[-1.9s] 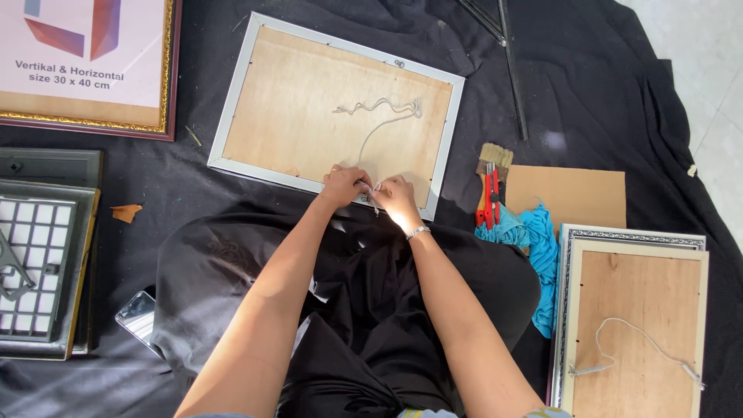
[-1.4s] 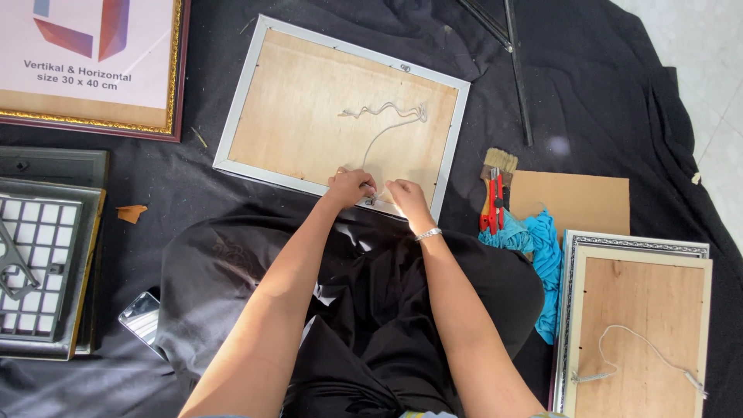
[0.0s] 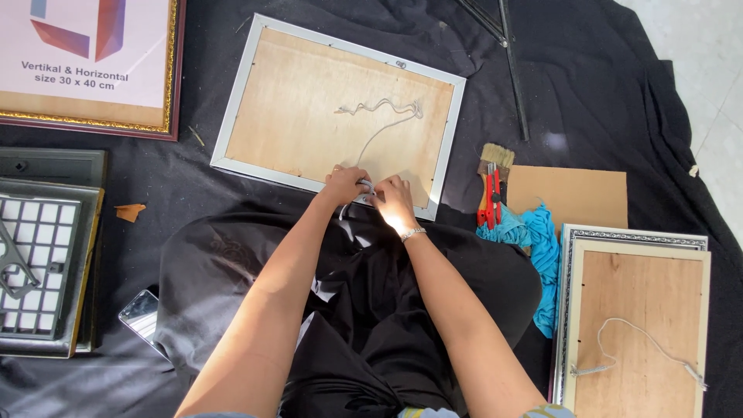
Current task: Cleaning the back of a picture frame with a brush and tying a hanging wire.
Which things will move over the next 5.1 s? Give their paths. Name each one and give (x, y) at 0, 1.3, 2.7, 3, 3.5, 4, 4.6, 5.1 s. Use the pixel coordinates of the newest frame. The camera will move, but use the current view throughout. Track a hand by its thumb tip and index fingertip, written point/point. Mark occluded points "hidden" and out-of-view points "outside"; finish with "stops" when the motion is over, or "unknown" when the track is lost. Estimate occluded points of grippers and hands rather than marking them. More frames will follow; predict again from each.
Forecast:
right hand: (367, 200)/(376, 193) (373, 196)/(375, 193) (391, 168)/(386, 184) (381, 184)/(381, 182) (382, 186)/(382, 184) (380, 187)/(378, 189) (375, 178)/(374, 191) (379, 188)/(378, 187)

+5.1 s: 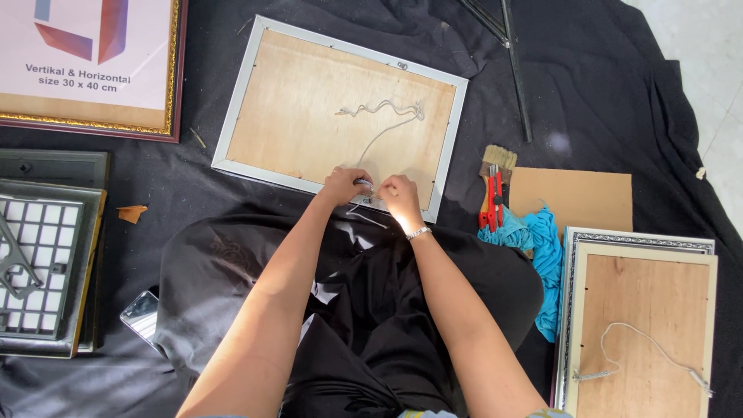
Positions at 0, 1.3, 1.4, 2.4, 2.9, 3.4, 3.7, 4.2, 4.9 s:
right hand: (380, 189)/(379, 188) (410, 165)/(408, 180) (397, 167)/(394, 182) (377, 193)/(380, 190) (415, 165)/(403, 167) (377, 191)/(373, 198) (370, 199)/(373, 193) (370, 196)/(373, 193) (390, 182)/(388, 196)

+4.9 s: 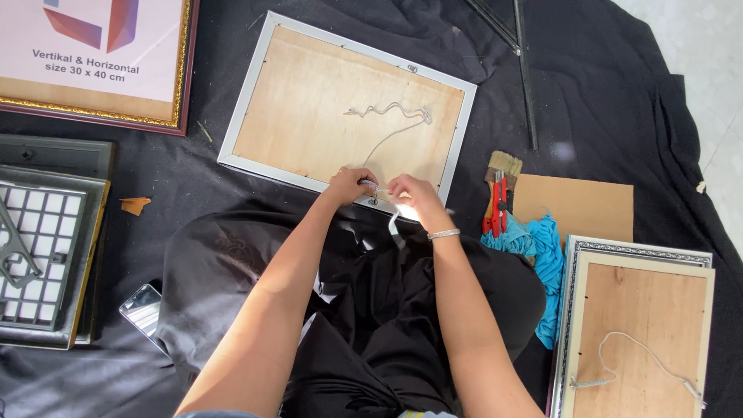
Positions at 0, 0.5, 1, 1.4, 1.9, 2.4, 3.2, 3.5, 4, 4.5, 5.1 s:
left hand: (374, 189)/(375, 184) (375, 188)/(375, 183) (374, 188)/(375, 182) (374, 188)/(374, 182) (373, 186)/(375, 182) (373, 187)/(375, 182) (371, 184)/(374, 178) (370, 183)/(374, 178) (354, 188)/(356, 170) (355, 180)/(356, 174) (360, 184)/(365, 182)
right hand: (396, 182)/(395, 195) (386, 189)/(384, 188) (399, 175)/(394, 179) (384, 188)/(386, 186) (432, 159)/(430, 170) (371, 187)/(374, 184) (369, 196)/(377, 188) (404, 170)/(398, 168) (404, 161)/(398, 162) (419, 176)/(415, 172) (383, 189)/(385, 183)

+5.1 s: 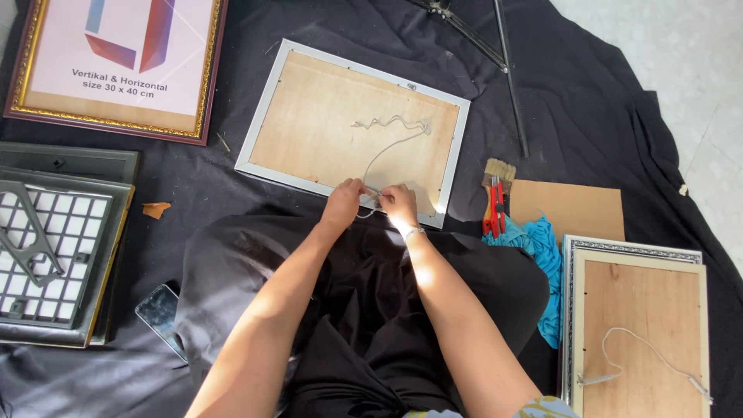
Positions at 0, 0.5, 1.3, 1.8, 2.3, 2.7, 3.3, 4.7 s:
white hanging cord: (369, 166) (370, 163) (383, 166) (385, 166) (393, 170) (379, 167) (391, 169) (383, 172)
left hand: (357, 194)/(362, 192) (346, 185)/(354, 180) (291, 155)/(275, 133) (383, 188)/(382, 197) (386, 203)/(386, 198) (370, 188)/(372, 192) (379, 193)/(374, 198) (385, 206)/(383, 199)
right hand: (379, 199)/(381, 194) (379, 195)/(382, 195) (388, 188)/(391, 191) (392, 177)/(388, 185) (463, 154)/(440, 156) (406, 176)/(407, 178) (378, 191)/(375, 189) (414, 157)/(414, 153)

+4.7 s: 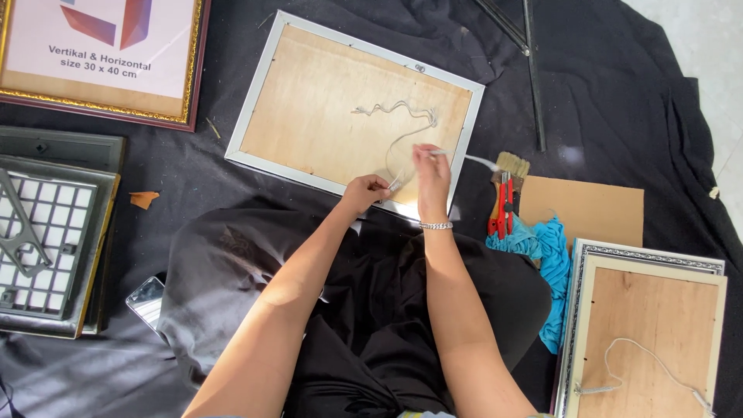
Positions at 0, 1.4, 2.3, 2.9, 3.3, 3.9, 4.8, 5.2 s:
white hanging cord: (388, 161) (392, 157) (401, 159) (409, 165) (391, 157) (388, 152) (394, 160) (383, 155)
left hand: (390, 195)/(387, 188) (383, 186)/(382, 179) (379, 184)/(380, 184) (383, 188)/(381, 186) stops
right hand: (422, 150)/(421, 145) (397, 172)/(396, 174) (407, 173)/(402, 171) (381, 185)/(385, 181) (403, 174)/(402, 176) (387, 179)/(380, 168) (381, 182)/(384, 182) (415, 170)/(422, 168)

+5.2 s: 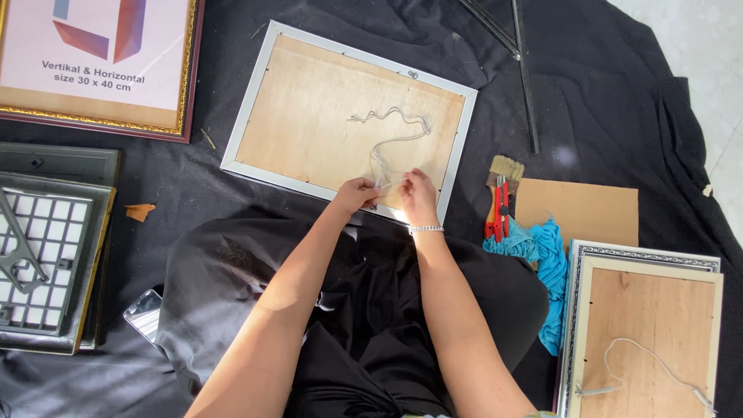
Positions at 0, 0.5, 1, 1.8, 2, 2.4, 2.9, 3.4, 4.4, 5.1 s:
white hanging cord: (376, 157) (391, 149) (380, 161) (386, 161) (383, 165) (390, 151) (383, 160) stops
right hand: (408, 171)/(415, 169) (382, 176)/(373, 156) (386, 185)/(383, 177) (425, 166)/(428, 171) (453, 171)/(451, 170) (376, 171)/(376, 151) (391, 185)/(394, 184) (391, 179)/(394, 178) (381, 185)/(383, 172) (384, 187)/(388, 174)

